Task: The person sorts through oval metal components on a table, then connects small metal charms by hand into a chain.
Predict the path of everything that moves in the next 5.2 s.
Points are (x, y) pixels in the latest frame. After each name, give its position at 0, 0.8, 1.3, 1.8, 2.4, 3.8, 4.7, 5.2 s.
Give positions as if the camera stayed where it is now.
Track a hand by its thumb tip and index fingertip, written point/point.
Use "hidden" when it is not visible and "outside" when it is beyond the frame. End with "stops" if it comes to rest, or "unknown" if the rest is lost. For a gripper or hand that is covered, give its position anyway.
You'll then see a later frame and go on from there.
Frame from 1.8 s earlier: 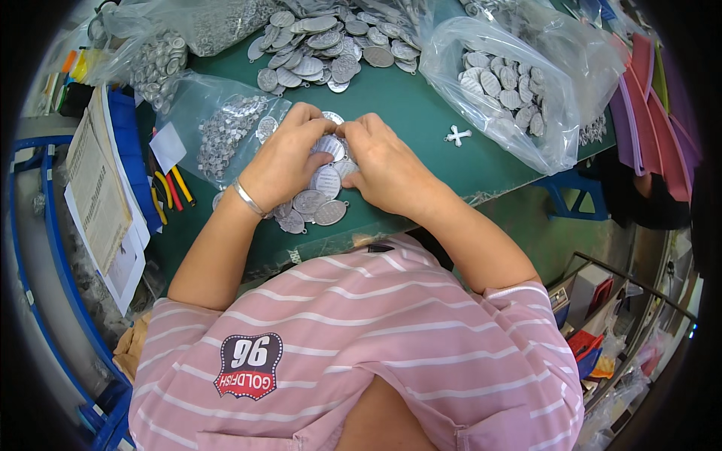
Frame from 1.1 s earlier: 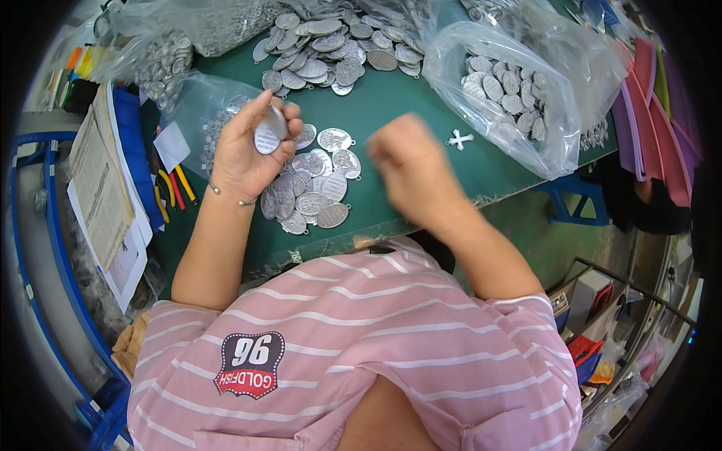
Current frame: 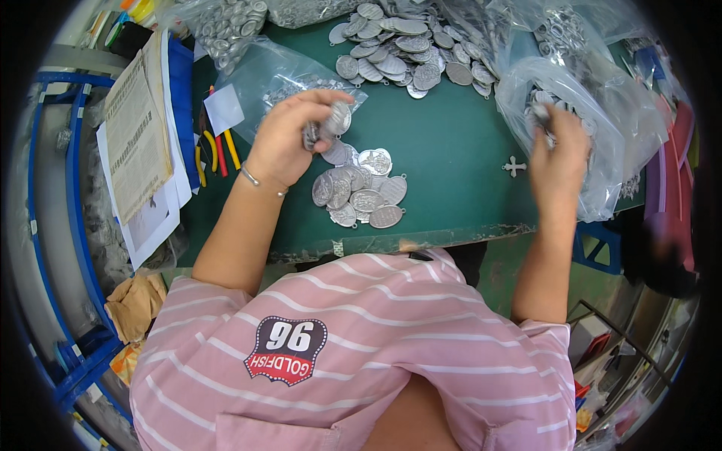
handful of oval silver medallions: (327, 124) (327, 136) (327, 195) (347, 176) (333, 129) (414, 155) (432, 153) (431, 150)
handful of oval silver medallions: hidden (388, 214) (378, 200) (542, 125) hidden hidden hidden hidden
handful of oval silver medallions: hidden hidden hidden hidden (422, 167) (441, 170) (544, 125) hidden
left hand: (330, 105)/(346, 100) (333, 141)/(332, 128) (335, 217)/(323, 179) (356, 188)/(350, 153) (333, 136)/(333, 108) (403, 168)/(403, 135) (445, 172)/(430, 136) (437, 198)/(432, 165)
right hand: (541, 127)/(544, 106) (398, 226)/(401, 217) (384, 212)/(375, 189) (526, 128)/(533, 107) (410, 190)/(417, 161) (429, 184)/(444, 140) (521, 115)/(537, 107) (451, 166)/(447, 132)

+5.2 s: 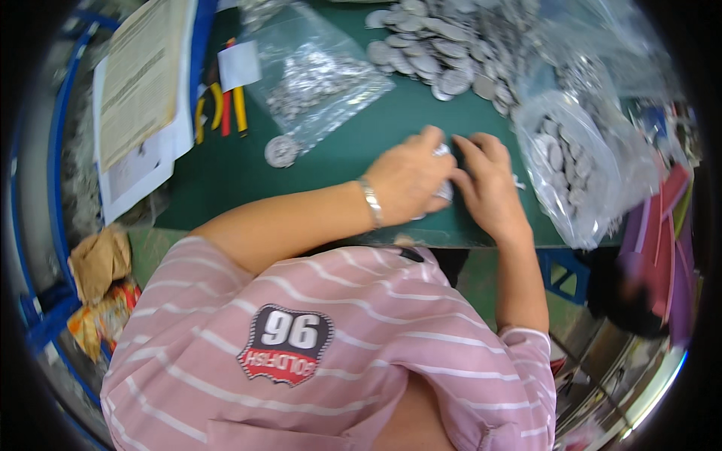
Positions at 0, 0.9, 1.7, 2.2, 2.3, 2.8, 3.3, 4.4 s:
handful of oval silver medallions: (442, 153) (429, 154) (473, 142) hidden hidden hidden hidden hidden
pile of oval silver medallions: (434, 52) (434, 52) (434, 52) (434, 52) (434, 52) (458, 62) (460, 108) (499, 111)
handful of oval silver medallions: hidden hidden (410, 192) (407, 172) (407, 185) hidden hidden hidden
left hand: (437, 200)/(441, 168) (411, 178)/(441, 133) (521, 120)/(514, 122) (521, 45)/(522, 48) (467, 2)/(464, 4) (457, 69)/(445, 46) (442, 126)/(440, 89) (394, 106)/(390, 105)
right hand: (458, 173)/(462, 139) (432, 184)/(443, 159) (410, 196)/(412, 178) (393, 200)/(408, 173) (396, 200)/(415, 174) (430, 185)/(449, 196) (470, 141)/(488, 116) (473, 189)/(482, 189)

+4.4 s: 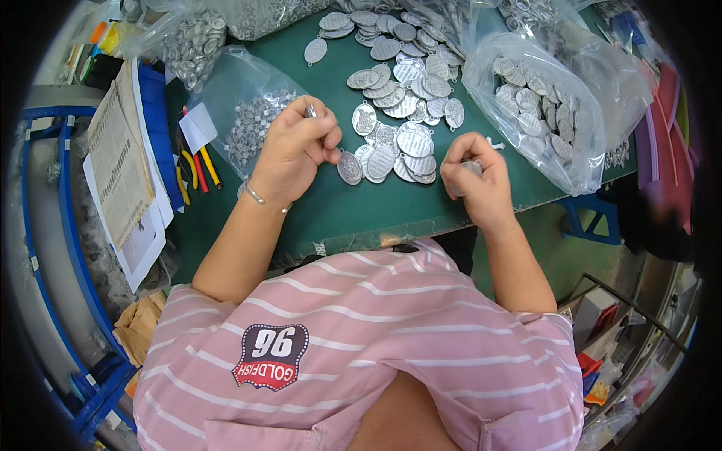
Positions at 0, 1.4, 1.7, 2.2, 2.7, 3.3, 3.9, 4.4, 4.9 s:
handful of oval silver medallions: (470, 170) (433, 178) (483, 145) (462, 149) (427, 144) (426, 146) hidden hidden hidden
handful of oval silver medallions: (311, 112) (375, 153) (349, 138) (377, 144) (370, 131) (368, 125) (371, 128) (313, 133) (341, 153)
handful of oval silver medallions: hidden hidden hidden hidden hidden (403, 170) (403, 170) (403, 162) (392, 156)
left hand: (326, 119)/(327, 119) (387, 172)/(370, 144) (375, 155)/(366, 141) (386, 155)/(371, 135) (386, 138)/(373, 123) (373, 141)/(365, 108) (365, 140)/(364, 107) (339, 151)/(335, 131) (357, 171)/(335, 136)
right hand: (442, 168)/(453, 165) (418, 196)/(428, 164) (487, 138)/(477, 124) (450, 134)/(442, 118) (415, 151)/(425, 135) (422, 157)/(425, 135) (500, 99)/(509, 84) (389, 185)/(395, 144) (367, 171)/(376, 144)

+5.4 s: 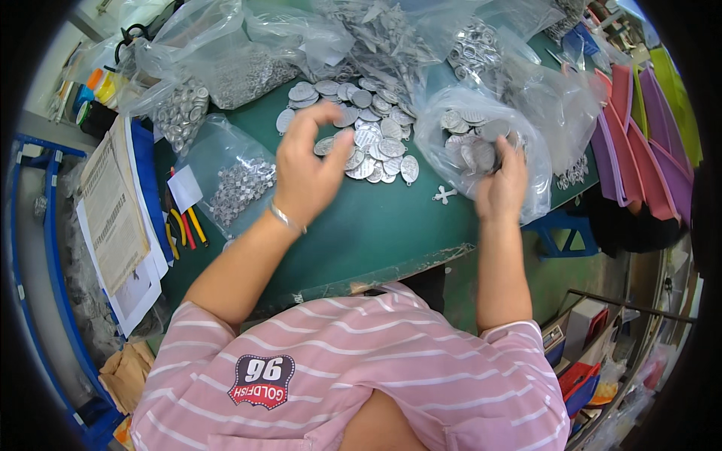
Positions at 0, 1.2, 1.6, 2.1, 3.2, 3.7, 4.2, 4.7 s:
pile of oval silver medallions: (370, 142) (362, 203) (357, 216) stops
handful of oval silver medallions: hidden (400, 197) (398, 202) (415, 174) (423, 201) (403, 211) (401, 212) (494, 152)
handful of oval silver medallions: hidden hidden (315, 198) (348, 210) (315, 204) (318, 258) (315, 263) (344, 228)
left hand: (351, 137)/(336, 118) (339, 178)/(335, 172) (339, 198)/(345, 190) (335, 196)/(360, 186) (342, 218)/(329, 206) (320, 275)/(317, 255) (316, 277)/(315, 252) (348, 213)/(361, 210)
right hand: (506, 137)/(498, 125) (396, 194)/(397, 179) (431, 173)/(403, 164) (421, 178)/(416, 165) (411, 188)/(411, 187) (401, 206)/(402, 198) (390, 220)/(401, 191) (484, 148)/(495, 134)

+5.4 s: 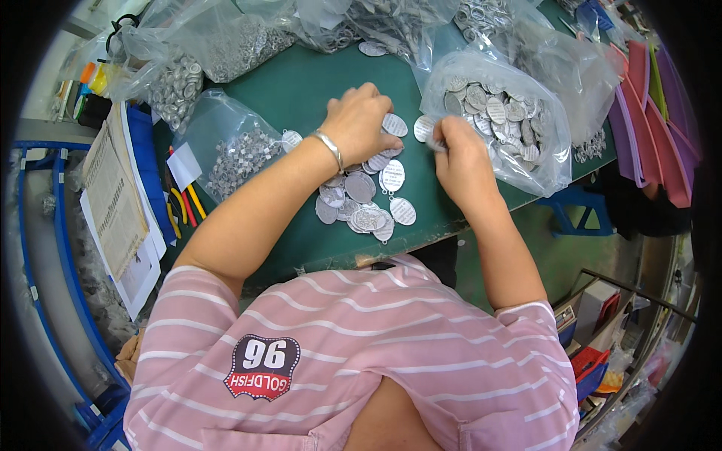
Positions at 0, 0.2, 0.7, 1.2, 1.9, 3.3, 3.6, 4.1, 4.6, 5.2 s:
handful of oval silver medallions: (381, 139) (388, 128) (325, 115) (364, 126) (368, 162) (353, 119) (319, 124) (335, 154) (469, 107) hidden
handful of oval silver medallions: (432, 134) (429, 135) (421, 136) (423, 146) (424, 162) (396, 112) (407, 169) (402, 184) (532, 119) hidden
left hand: (392, 135)/(386, 110) (385, 133)/(384, 114) (353, 120)/(339, 114) (363, 134)/(353, 126) (370, 167)/(359, 155) (356, 124)/(341, 107) (334, 117)/(328, 107) (340, 163)/(333, 141) (486, 93)/(478, 91) (301, 151)/(304, 130)
right hand: (433, 150)/(434, 133) (416, 135)/(423, 122) (437, 142)/(433, 122) (399, 160)/(388, 136) (399, 167)/(406, 147) (393, 116)/(387, 113) (409, 177)/(404, 163) (404, 196)/(400, 172) (512, 103)/(522, 100) (402, 183)/(404, 168)

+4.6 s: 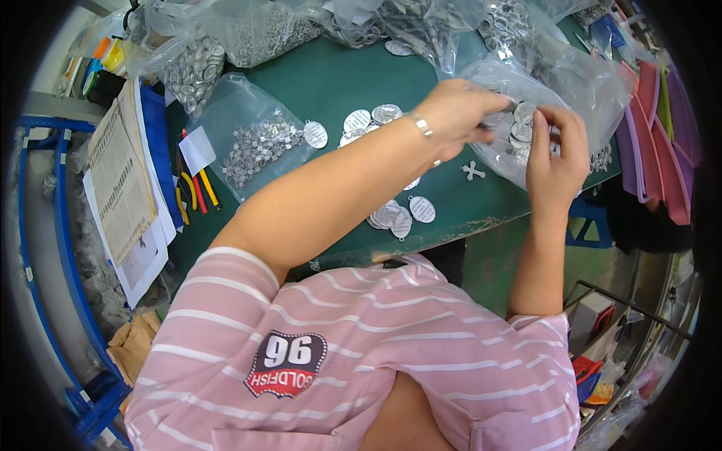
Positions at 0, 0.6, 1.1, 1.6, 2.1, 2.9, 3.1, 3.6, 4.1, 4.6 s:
handful of oval silver medallions: hidden (423, 179) (421, 128) (428, 179) hidden hidden hidden hidden hidden hidden
handful of oval silver medallions: hidden (320, 138) (327, 149) (338, 147) (352, 144) (341, 143) (350, 134) (360, 152) (368, 140) (378, 154)
handful of oval silver medallions: hidden hidden hidden hidden hidden (409, 159) (400, 139) (403, 158) (516, 117) hidden
left hand: (511, 104)/(501, 101) (321, 143)/(326, 123) (324, 155)/(326, 137) (370, 169)/(370, 143) (344, 144)/(348, 139) (354, 158)/(344, 133) (359, 145)/(347, 115) (365, 160)/(355, 140) (377, 164)/(366, 132) (374, 169)/(373, 133)
right hand: (533, 115)/(543, 114) (421, 183)/(424, 169) (408, 132)/(416, 114) (416, 195)/(418, 167) (470, 137)/(478, 130) (400, 154)/(404, 139) (389, 150)/(396, 126) (392, 168)/(398, 149) (508, 117)/(509, 105) (409, 184)/(410, 161)

